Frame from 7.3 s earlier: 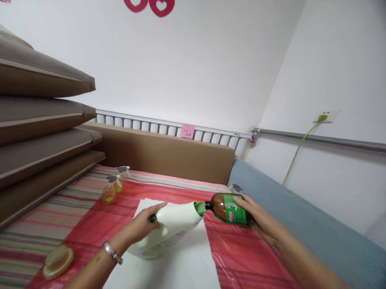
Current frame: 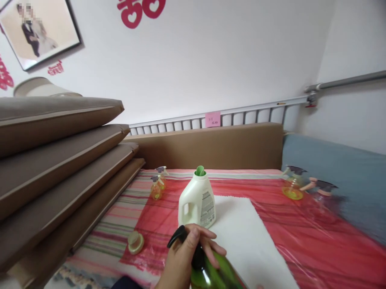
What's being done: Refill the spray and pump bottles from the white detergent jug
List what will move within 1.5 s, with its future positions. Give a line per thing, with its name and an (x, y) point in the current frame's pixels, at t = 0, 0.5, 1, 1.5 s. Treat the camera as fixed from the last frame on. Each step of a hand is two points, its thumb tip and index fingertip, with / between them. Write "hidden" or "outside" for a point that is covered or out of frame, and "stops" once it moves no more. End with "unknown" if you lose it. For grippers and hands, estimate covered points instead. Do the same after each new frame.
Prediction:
black pump head: (180, 235) (173, 234) (181, 241) (185, 242)
left hand: (196, 223)/(211, 235) (191, 223)/(207, 234) (199, 234)/(218, 247) (203, 242)/(224, 255)

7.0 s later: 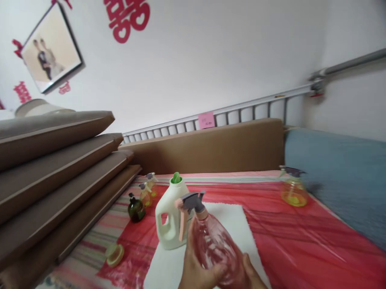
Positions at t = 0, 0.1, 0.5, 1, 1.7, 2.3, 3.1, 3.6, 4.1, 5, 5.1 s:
white detergent jug: (172, 214) (172, 214) (172, 214) (172, 214) (172, 214) (172, 214) (172, 214) (172, 214) (182, 213) (192, 240) (193, 242)
clear pink spray bottle: (216, 249) (224, 252) (226, 255) (216, 264) (213, 265) (213, 269) (209, 264) (226, 254) (235, 245) (285, 239) (286, 237)
gray and pink spray head: (191, 205) (204, 212) (194, 222) (188, 238) (163, 230) (168, 228) (142, 226) (115, 207) (159, 215) (166, 230) (168, 231)
left hand: (229, 269)/(199, 218) (237, 273)/(206, 221) (217, 237)/(217, 220) (210, 248)/(209, 248) (190, 221)/(187, 237) (191, 223)/(191, 240) (167, 207)/(167, 219) (131, 201)/(142, 197) (171, 208)/(168, 201) (175, 236)/(179, 217) (178, 235)/(181, 217)
right hand: (242, 250)/(222, 232) (242, 247)/(219, 234) (233, 239)/(219, 234) (226, 247)/(213, 235) (233, 279)/(213, 240) (235, 260)/(210, 248) (228, 252)/(212, 247) (238, 246)/(228, 242) (250, 240)/(240, 236) (320, 234)/(296, 220) (318, 233)/(297, 218)

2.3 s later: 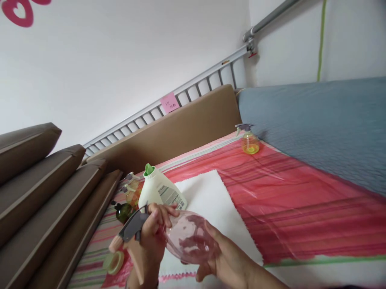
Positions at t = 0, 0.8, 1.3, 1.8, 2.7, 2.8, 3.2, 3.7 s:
white detergent jug: (160, 194) (160, 194) (160, 194) (160, 203) (171, 222) (172, 223) (170, 229) (172, 231)
clear pink spray bottle: (189, 238) (192, 233) (203, 218) (209, 207) (238, 186) (238, 184) (232, 182) (224, 173)
gray and pink spray head: (134, 227) (97, 242) (67, 235) (140, 213) (148, 224) (149, 224) (151, 230) (153, 231)
left hand: (158, 210)/(161, 225) (125, 209)/(131, 219) (87, 219)/(106, 208) (150, 202)/(148, 197) (158, 225)/(158, 207) (159, 224)/(160, 206) (157, 229)/(160, 209) (156, 233)/(161, 211)
right hand: (204, 221)/(186, 221) (204, 216)/(193, 218) (210, 207)/(203, 207) (218, 198)/(212, 198) (256, 172)/(244, 167) (255, 172)/(244, 166) (240, 167)/(236, 160) (219, 157)/(222, 149)

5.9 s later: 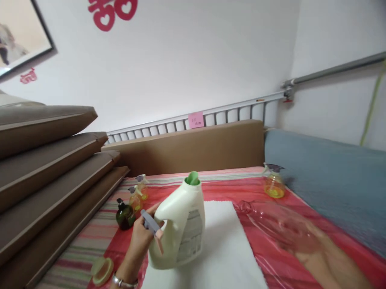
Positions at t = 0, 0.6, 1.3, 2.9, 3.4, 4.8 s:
white detergent jug: (181, 226) (185, 211) (205, 207) stops
clear pink spray bottle: (279, 224) (239, 240) (226, 260) (225, 266) (222, 266) (216, 274)
gray and pink spray head: (151, 224) (159, 218) (136, 218) (185, 239) (183, 233) (181, 233)
left hand: (164, 221)/(160, 204) (169, 213)/(163, 202) (148, 200)/(156, 195) (204, 228)/(203, 234) (203, 225)/(204, 234) (203, 227)/(206, 239)
right hand: (302, 219)/(282, 209) (254, 231)/(241, 227) (243, 248)/(230, 244) (251, 259)/(235, 250) outside/(231, 245) (236, 279)/(223, 257)

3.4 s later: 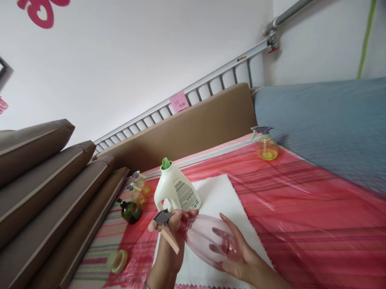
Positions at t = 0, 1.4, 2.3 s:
clear pink spray bottle: (210, 239) (206, 247) (208, 257)
gray and pink spray head: (162, 221) (158, 222) (167, 211)
right hand: (225, 259)/(222, 217) (220, 249)/(215, 229) (221, 236)/(206, 255)

